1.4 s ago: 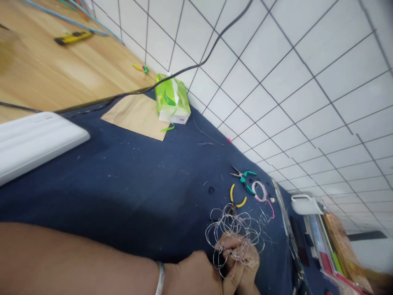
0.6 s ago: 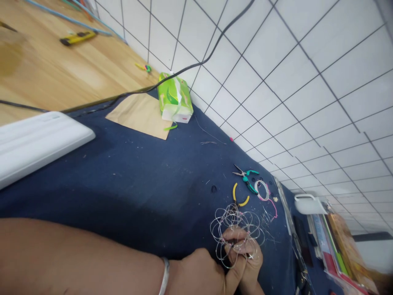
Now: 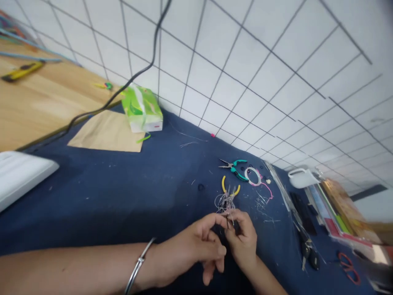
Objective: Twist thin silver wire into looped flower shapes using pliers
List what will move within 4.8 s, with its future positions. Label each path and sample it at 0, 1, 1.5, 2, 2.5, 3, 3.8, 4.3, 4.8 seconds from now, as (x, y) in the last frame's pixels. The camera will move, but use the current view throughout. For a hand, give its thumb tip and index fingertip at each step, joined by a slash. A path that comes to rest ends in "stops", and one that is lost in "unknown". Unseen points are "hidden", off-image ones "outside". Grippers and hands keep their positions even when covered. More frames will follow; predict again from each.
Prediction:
looped silver wire flower: (227, 206) (230, 219) (232, 209) (231, 212) (233, 216) (230, 211) (226, 221) (225, 220) (224, 212)
left hand: (227, 250)/(231, 232) (224, 225)/(217, 241) (227, 216)/(223, 226) (230, 230)/(221, 230) (230, 229)/(228, 235) (224, 226)/(220, 224) (223, 221)/(224, 229) (226, 220)/(225, 224) (221, 209)/(218, 217)
right hand: (229, 225)/(228, 221) (240, 222)/(234, 221) (237, 228)/(230, 221) (228, 230)/(222, 226) (232, 227)/(228, 229) (227, 227)/(223, 229) (229, 223)/(231, 225) (226, 231)/(229, 234) (236, 223)/(238, 226)

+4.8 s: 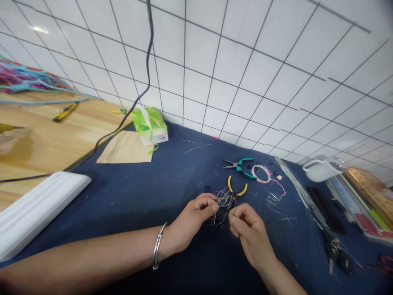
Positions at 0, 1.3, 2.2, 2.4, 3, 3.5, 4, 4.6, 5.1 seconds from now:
looped silver wire flower: (222, 208) (226, 211) (227, 220) (228, 220) (226, 223) (227, 225) (227, 221) (226, 224) (224, 218)
left hand: (219, 206)/(217, 214) (224, 212)/(221, 216) (223, 223)/(227, 225) (225, 224)/(226, 225) (225, 224)/(224, 221) (226, 225)/(224, 225) (228, 226)/(226, 225) (223, 221)/(221, 221) (224, 219)/(219, 218)
right hand: (234, 218)/(237, 221) (232, 219)/(232, 222) (232, 222)/(230, 222) (232, 223)/(227, 224) (229, 223)/(228, 223) (225, 221)/(228, 220) (229, 225)/(227, 222) (238, 223)/(239, 222) (234, 224)/(235, 224)

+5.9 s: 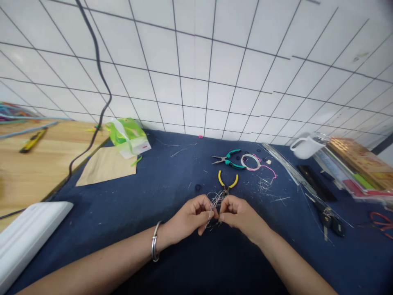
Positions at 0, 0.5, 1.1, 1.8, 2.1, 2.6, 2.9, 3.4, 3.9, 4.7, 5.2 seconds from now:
looped silver wire flower: (215, 209) (218, 206) (217, 205) (217, 202) (218, 198) (216, 199) (217, 196) (218, 194) (218, 193) (218, 194) (218, 205)
left hand: (214, 212)/(210, 213) (211, 212)/(215, 215) (209, 211)/(214, 210) (209, 214)/(209, 219) (213, 209)/(214, 210) (214, 206)/(214, 210) (212, 204)/(211, 209) (205, 203)/(210, 204) (204, 199)/(208, 200) (201, 199)/(206, 201) (205, 208)/(211, 209)
right hand: (220, 216)/(224, 214) (220, 215)/(225, 211) (221, 207)/(225, 206) (219, 214)/(213, 213) (220, 208)/(221, 206) (220, 204)/(219, 201) (220, 206)/(216, 197) (211, 227)/(210, 199) (203, 240)/(210, 201) (207, 234)/(215, 198) (223, 201)/(210, 194)

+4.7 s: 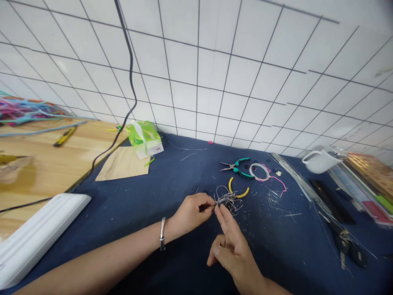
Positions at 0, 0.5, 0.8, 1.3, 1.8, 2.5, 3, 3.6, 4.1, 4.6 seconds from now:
looped silver wire flower: (227, 203) (227, 216) (228, 230) (231, 256) (228, 255) (226, 252) (226, 256) (221, 258) (222, 249) (221, 241)
left hand: (209, 207)/(214, 210) (213, 217)/(219, 218) (213, 223)/(219, 225) (214, 234)/(217, 234) (214, 231)/(220, 232) (213, 225)/(217, 228) (213, 228)/(215, 235) (213, 229)/(215, 235) (214, 226)/(217, 229) (217, 230)/(217, 227)
right hand: (215, 245)/(224, 207) (234, 212)/(222, 204) (223, 209)/(212, 212) (229, 230)/(220, 237) (225, 232)/(222, 234) (221, 226)/(220, 227) (220, 232)/(222, 234) (220, 233)/(222, 236) (222, 228)/(226, 231) (228, 224)/(231, 228)

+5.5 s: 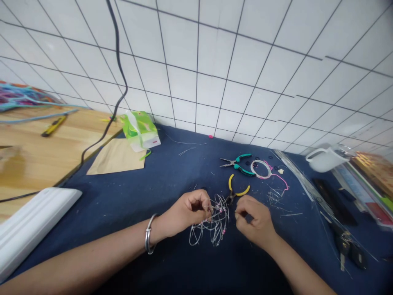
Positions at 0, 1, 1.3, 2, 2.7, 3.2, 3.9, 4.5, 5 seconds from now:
looped silver wire flower: (212, 221) (222, 227) (216, 230) (224, 210) (219, 212) (215, 207) (210, 213) (212, 213) (216, 216)
left hand: (212, 216)/(206, 210) (212, 217)/(213, 214) (211, 213)/(206, 213) (215, 213)/(214, 195) (207, 217)/(208, 216) (200, 218)/(203, 207) (198, 216)/(198, 212) (199, 219)/(198, 214) (203, 232)/(209, 227)
right hand: (241, 215)/(240, 220) (231, 206)/(230, 214) (237, 206)/(226, 216) (229, 212)/(228, 203) (235, 214)/(223, 203) (224, 216)/(212, 221) (219, 223)/(220, 225) (220, 244)/(228, 250) (208, 237)/(206, 229)

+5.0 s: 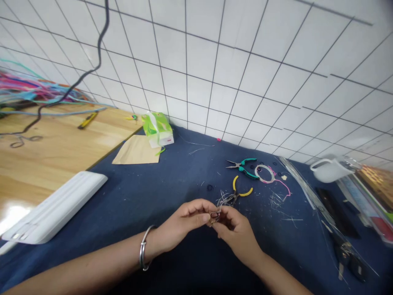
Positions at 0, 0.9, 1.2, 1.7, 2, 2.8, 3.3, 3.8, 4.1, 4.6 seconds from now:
looped silver wire flower: (222, 206) (211, 212) (213, 210) (218, 203) (222, 206) (222, 210) (221, 210) (221, 213) (219, 208) (220, 209)
left hand: (211, 218)/(216, 214) (208, 214)/(206, 212) (209, 216)/(207, 214) (210, 215)/(209, 214) (209, 216)/(208, 214) (211, 211)/(210, 216) (210, 207)/(208, 214) (215, 227)/(212, 226) (210, 213)/(206, 212) (208, 209)/(205, 211)
right hand: (214, 223)/(213, 217) (216, 222)/(214, 212) (218, 221)/(217, 220) (220, 222)/(214, 216) (221, 221)/(215, 217) (220, 221)/(214, 219) (227, 214)/(223, 217) (219, 214)/(217, 217) (223, 213)/(221, 215) (231, 212)/(229, 218)

